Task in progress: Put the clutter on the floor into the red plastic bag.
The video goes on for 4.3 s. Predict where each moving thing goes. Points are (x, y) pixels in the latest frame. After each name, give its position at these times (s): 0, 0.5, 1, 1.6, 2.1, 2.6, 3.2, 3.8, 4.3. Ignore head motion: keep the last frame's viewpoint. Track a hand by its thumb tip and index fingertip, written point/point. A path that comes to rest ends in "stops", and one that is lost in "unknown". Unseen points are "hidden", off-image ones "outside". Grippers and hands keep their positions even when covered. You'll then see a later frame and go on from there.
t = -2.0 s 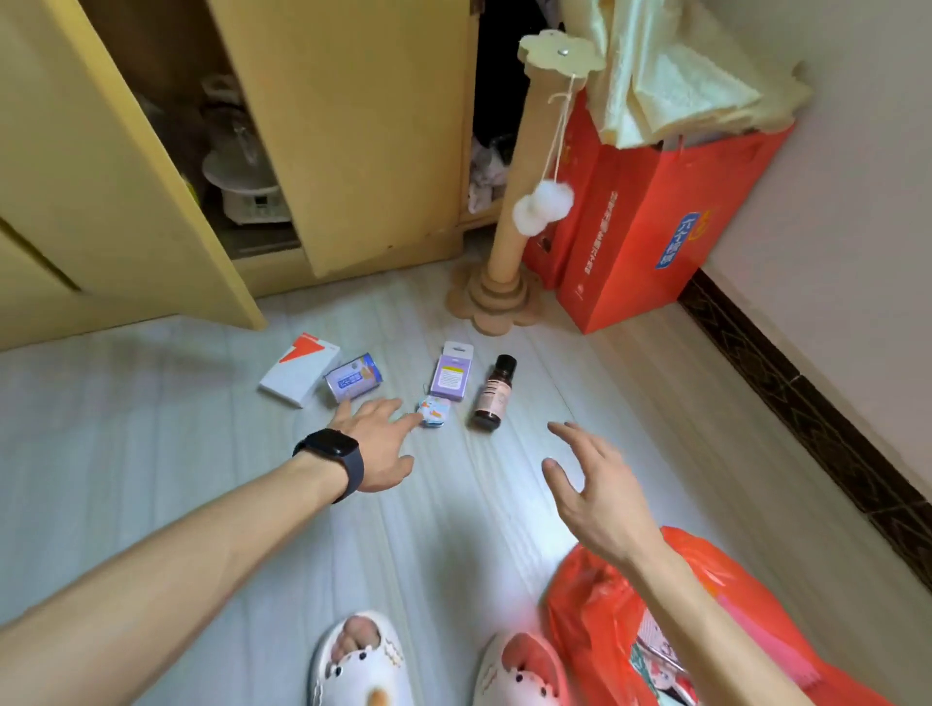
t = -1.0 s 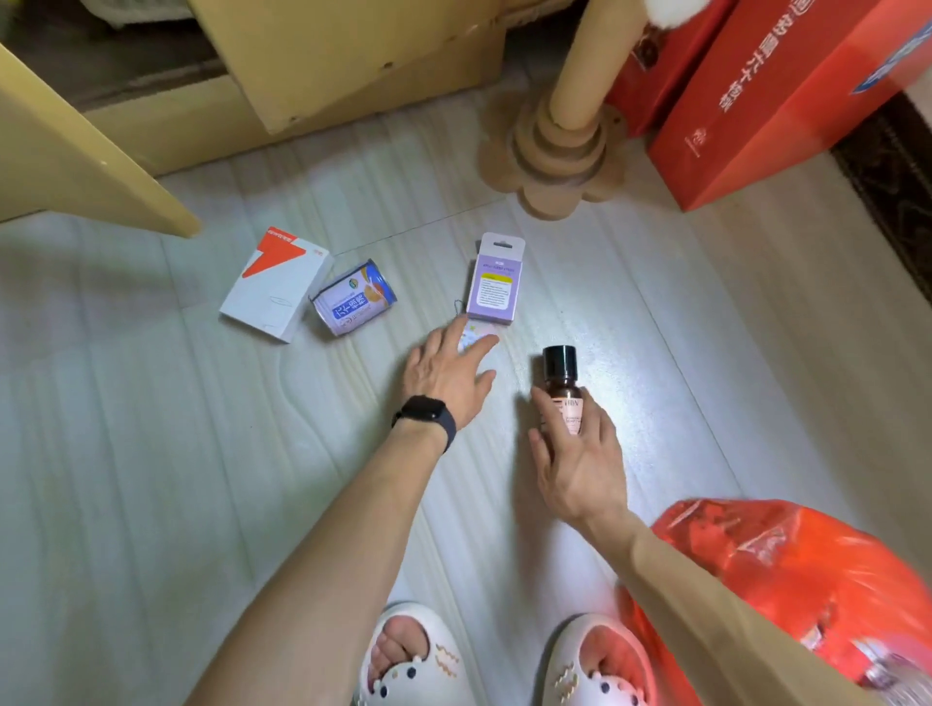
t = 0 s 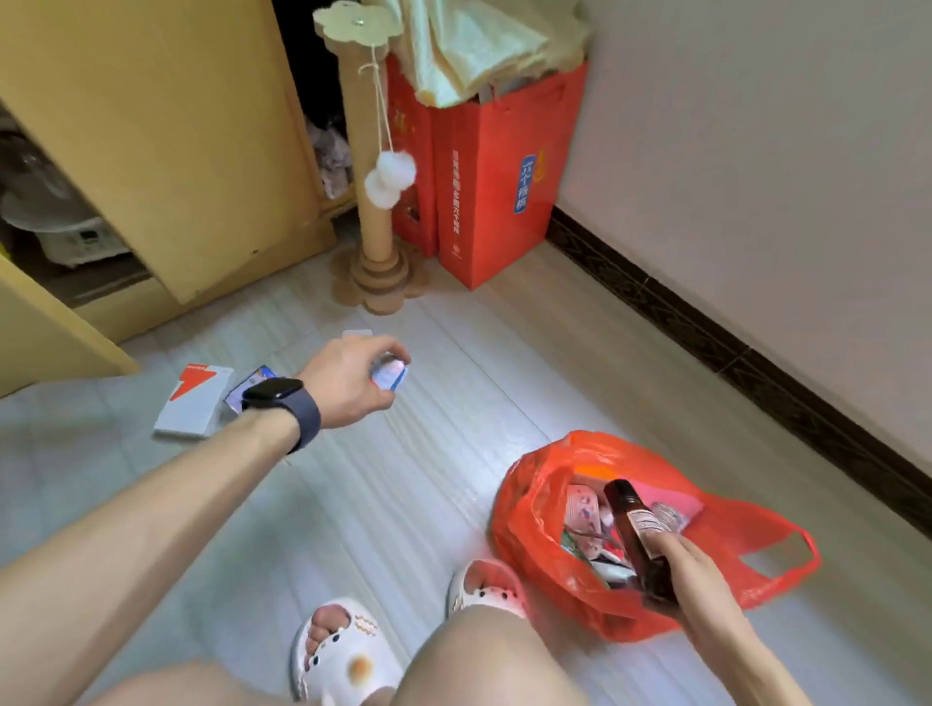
brown bottle with pink label: (642, 537) (629, 518) (648, 515) stops
small blue and white patterned case: (387, 373) (608, 494) (625, 552) (615, 517) hidden hidden (601, 499) (601, 499) hidden
purple box with hang tab: (362, 355) (362, 355) (362, 355) (362, 355) (362, 355) (362, 355) (372, 409) (393, 453) (544, 452)
small purple and blue can: (250, 387) (250, 387) (250, 387) (250, 387) (250, 387) (250, 387) (260, 385) (312, 529) (314, 469)
left hand: (392, 387)/(404, 360) (617, 520)/(630, 483) (618, 559)/(617, 515) (546, 496)/(554, 470) (332, 421)/(340, 390) (299, 518)/(277, 475) (273, 405)/(250, 359) (326, 542)/(306, 489) (326, 475)/(314, 448)
right hand: (641, 540)/(630, 544) (625, 551)/(634, 523) (648, 551)/(640, 550) (618, 520)/(610, 483) (452, 407)/(449, 367) (366, 436)/(361, 393) (355, 480)/(371, 425) (382, 472)/(400, 454) (537, 444)/(532, 438)

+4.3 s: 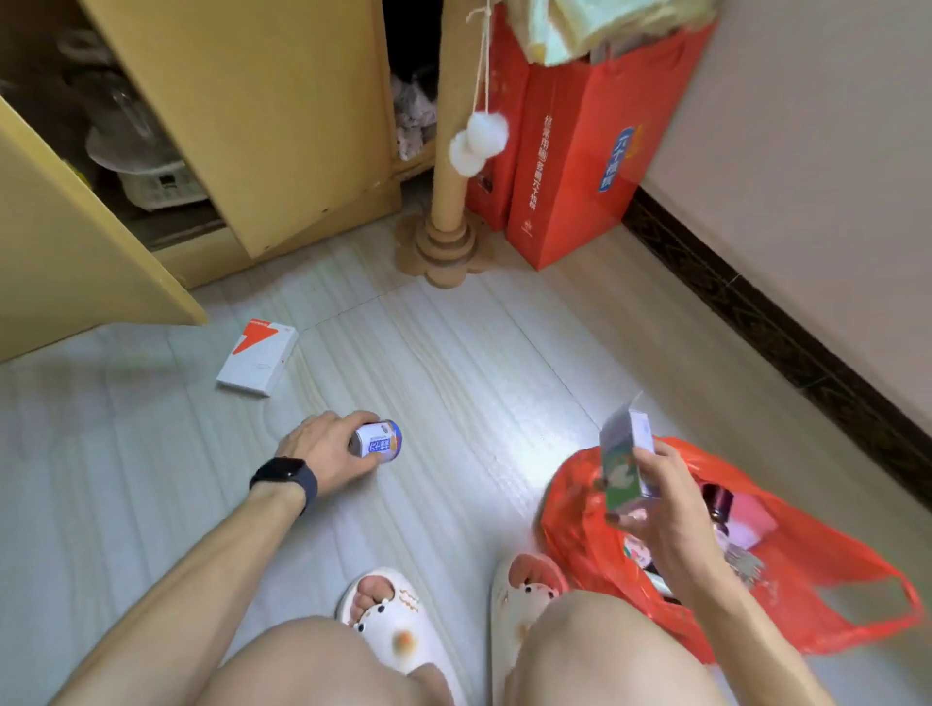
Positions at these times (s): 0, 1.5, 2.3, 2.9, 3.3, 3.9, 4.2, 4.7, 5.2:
brown bottle with pink label: (712, 521) (712, 521) (712, 521) (712, 521) (712, 521) (712, 521) (712, 521) (712, 521) (765, 511)
purple box with hang tab: (628, 460) (707, 514) (707, 514) (707, 514) (707, 514) (707, 514) (707, 514) (707, 514) (735, 513)
small purple and blue can: (376, 441) (640, 556) (640, 556) (640, 556) (640, 556) (640, 556) (640, 556) hidden hidden
white box with red triangle: (258, 357) (258, 357) (258, 357) (267, 346) (363, 397) (613, 493) (778, 584) (701, 534) (712, 520)
red plastic bag: (692, 553) (658, 518) (663, 533) (663, 533) (663, 533) (663, 533) (663, 533) (631, 535) (612, 484)
left hand: (390, 451)/(378, 421) (637, 503)/(629, 476) (351, 430)/(345, 401) (297, 386)/(265, 344) (366, 435)/(359, 389) (493, 476)/(526, 412) (608, 490)/(594, 427) (676, 472)/(669, 484) (670, 376)/(668, 398)
right hand: (630, 455)/(620, 445) (684, 611)/(671, 599) (483, 428)/(481, 389) (418, 471)/(419, 417) (390, 444)/(410, 422) (623, 511)/(619, 506) (789, 598)/(777, 595) (762, 569)/(818, 572) (859, 457)/(830, 478)

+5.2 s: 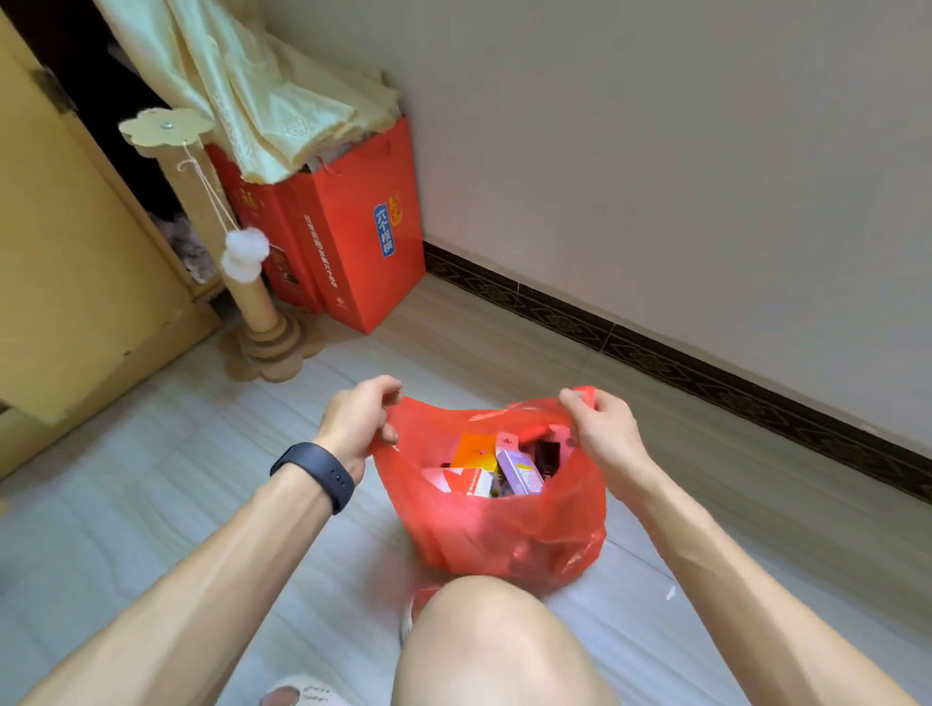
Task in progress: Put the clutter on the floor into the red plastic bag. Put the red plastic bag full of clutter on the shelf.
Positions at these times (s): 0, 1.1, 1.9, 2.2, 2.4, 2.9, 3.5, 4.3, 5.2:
brown bottle with pink label: (548, 457) (315, 487) hidden hidden hidden hidden hidden hidden hidden
purple box with hang tab: (517, 469) (288, 542) outside hidden hidden hidden hidden hidden hidden
red plastic bag: (498, 492) (341, 506) (345, 548) (263, 553) outside hidden hidden hidden hidden
left hand: (404, 387)/(404, 405) (177, 538)/(87, 537) (130, 466)/(164, 487) outside unknown
right hand: (560, 389)/(557, 412) (319, 472)/(352, 447) (232, 424)/(234, 438) outside unknown

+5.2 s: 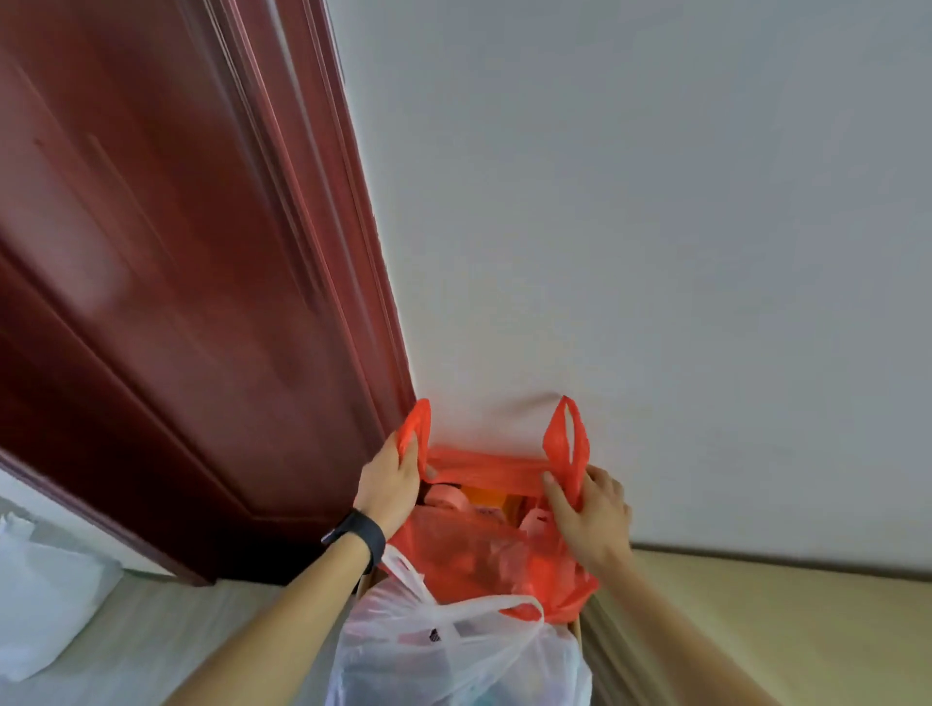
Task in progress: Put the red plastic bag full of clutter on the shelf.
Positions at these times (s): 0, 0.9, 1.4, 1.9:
left hand: (416, 431)/(432, 428) (429, 471)/(430, 453) (438, 499)/(442, 496) (454, 512)/(476, 482)
right hand: (548, 478)/(549, 486) (546, 500)/(532, 521) (490, 515)/(493, 495) (502, 511)/(517, 479)

